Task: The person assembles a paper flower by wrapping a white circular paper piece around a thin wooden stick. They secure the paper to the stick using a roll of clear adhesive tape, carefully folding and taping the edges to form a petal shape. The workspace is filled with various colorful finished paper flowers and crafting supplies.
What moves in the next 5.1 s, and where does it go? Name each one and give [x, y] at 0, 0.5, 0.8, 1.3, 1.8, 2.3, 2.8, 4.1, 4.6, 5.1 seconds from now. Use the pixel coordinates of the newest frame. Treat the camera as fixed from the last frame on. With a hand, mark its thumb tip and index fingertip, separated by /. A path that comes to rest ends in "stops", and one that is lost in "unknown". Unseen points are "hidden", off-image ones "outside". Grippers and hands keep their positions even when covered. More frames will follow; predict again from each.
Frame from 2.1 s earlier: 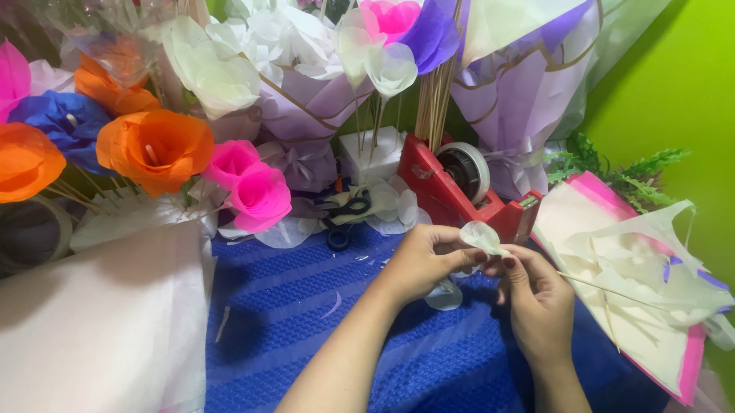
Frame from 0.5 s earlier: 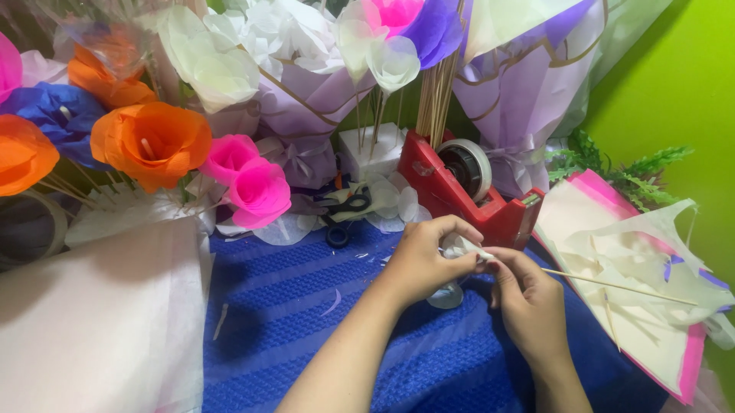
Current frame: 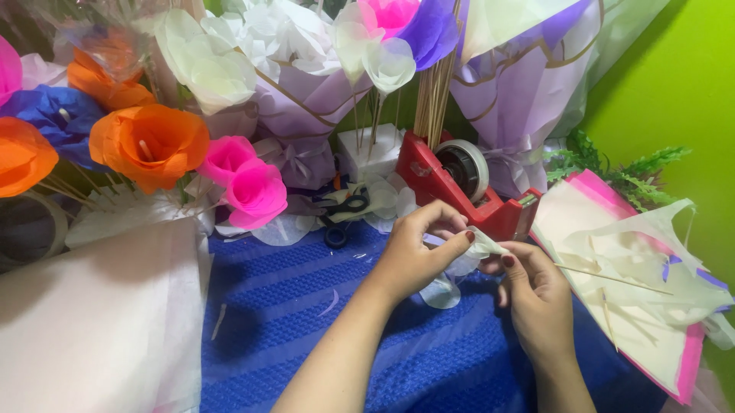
white paper flower on wooden stick: [491, 247] [487, 243] [489, 243] [496, 241] [499, 240] [491, 242] [490, 247] [501, 245] [508, 243] [503, 248]
round white paper petal: hidden hidden hidden [413, 217] [409, 203] [417, 215] [442, 242] [481, 251] [487, 250] [489, 251]
left hand: [471, 235]/[465, 234] [471, 228]/[476, 229] [430, 239]/[431, 243] [397, 227]/[423, 203] [407, 202]/[405, 204] [411, 222]/[437, 204] [441, 230]/[455, 223] [473, 237]/[498, 227] [475, 237]/[498, 222] [489, 250]/[501, 227]
right hand: [507, 253]/[494, 248] [502, 252]/[490, 250] [506, 251]/[494, 251] [514, 250]/[501, 248] [516, 248]/[506, 249] [507, 250]/[498, 248] [503, 257]/[500, 242] [518, 259]/[517, 241] [525, 255]/[522, 235] [518, 258]/[517, 242]

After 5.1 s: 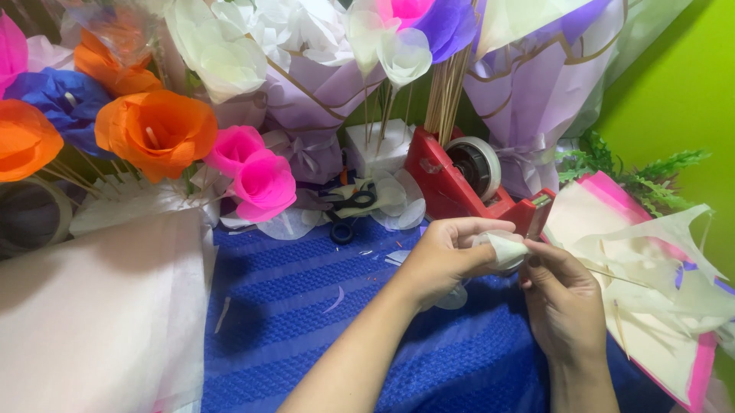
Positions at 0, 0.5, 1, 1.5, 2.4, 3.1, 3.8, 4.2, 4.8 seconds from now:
white paper flower on wooden stick: [514, 249] [511, 253] [495, 248] [487, 257] [484, 256] [489, 263] [508, 266] [516, 262] [510, 268]
round white paper petal: [500, 251] [499, 254] [481, 247] hidden hidden hidden hidden hidden hidden
left hand: [501, 251]/[513, 227] [502, 261]/[514, 240] [479, 246]/[496, 234] [463, 258]/[492, 244] [451, 257]/[489, 246] [461, 259]/[491, 251] [486, 262]/[509, 258] [508, 262]/[518, 265] [503, 275]/[511, 267]
right hand: [530, 260]/[528, 242] [524, 265]/[529, 247] [532, 268]/[538, 227] [534, 174]/[526, 199] [547, 214]/[544, 213] [542, 217]/[557, 227] [532, 269]/[527, 270] [525, 264]/[523, 275] [517, 280]/[507, 277]

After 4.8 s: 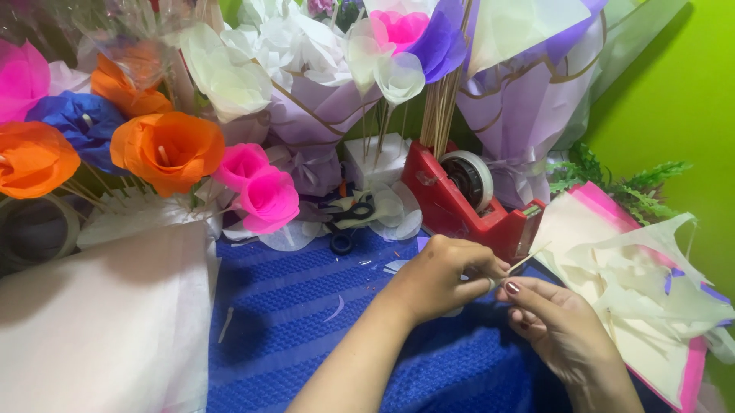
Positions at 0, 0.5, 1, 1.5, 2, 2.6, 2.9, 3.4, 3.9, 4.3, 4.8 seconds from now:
white paper flower on wooden stick: [501, 278] [502, 272] [505, 271] [509, 269] [502, 266] [497, 267] [497, 268] [495, 265] [487, 245] [492, 248] [494, 242]
left hand: [493, 284]/[500, 277] [487, 271]/[507, 262] [501, 278]/[508, 266] [486, 270]/[510, 259] [487, 265]/[496, 255] [484, 265]/[485, 255] [487, 267]/[489, 258] [477, 266]/[486, 277] [447, 211]/[458, 234] [481, 252]/[483, 250] [460, 211]/[472, 231]
right hand: [508, 290]/[499, 287] [511, 289]/[510, 267] [510, 285]/[511, 263] [518, 291]/[510, 267] [508, 283]/[510, 270] [503, 279]/[505, 268] [504, 280]/[503, 261] [504, 278]/[504, 256] [503, 249]/[500, 248] stops

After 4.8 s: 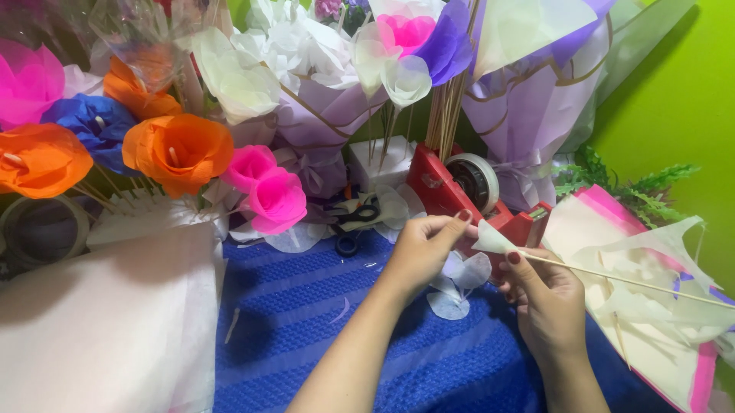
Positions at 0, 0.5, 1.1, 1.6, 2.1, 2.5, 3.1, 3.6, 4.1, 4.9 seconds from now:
white paper flower on wooden stick: [502, 244] [511, 249] [510, 255] [524, 254] [524, 263] [524, 269] [518, 261] [519, 264] [512, 266] [496, 275]
round white paper petal: [401, 220] [411, 224] [435, 216] [488, 264] [494, 263] [482, 268] [493, 257] [498, 262] [493, 265] [479, 271]
left hand: [468, 213]/[480, 233] [426, 240]/[407, 214] [429, 223]/[427, 228] [491, 258]/[497, 266] [483, 259]/[502, 256] [468, 263]/[499, 253] [484, 255]/[497, 245] [487, 260]/[499, 254] [489, 261]/[506, 246] [470, 268]/[491, 260]
right hand: [514, 254]/[509, 254] [519, 260]/[534, 265] [519, 269]/[526, 263] [553, 262]/[543, 265] [555, 263]/[534, 283] [552, 254]/[532, 262] [548, 260]/[529, 256] [548, 260]/[530, 257] [539, 262]/[522, 259] [544, 193]/[533, 201]

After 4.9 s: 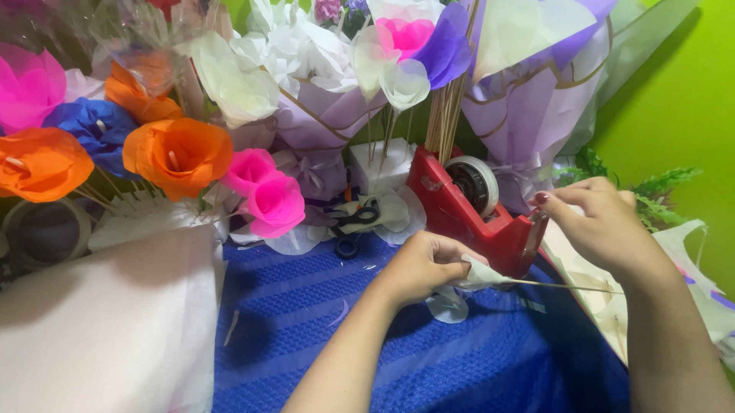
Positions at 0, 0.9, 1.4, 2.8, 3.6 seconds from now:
white paper flower on wooden stick: [493, 278] [485, 267] [499, 265] hidden [528, 290]
left hand: [467, 270]/[488, 262] [465, 262]/[482, 253] [481, 260]/[499, 259] [532, 313]/[510, 320] [524, 291]/[504, 290]
right hand: [541, 195]/[530, 203] [534, 229]/[534, 244] [552, 262]/[546, 251] [517, 283]/[510, 279] [526, 295]/[520, 278]

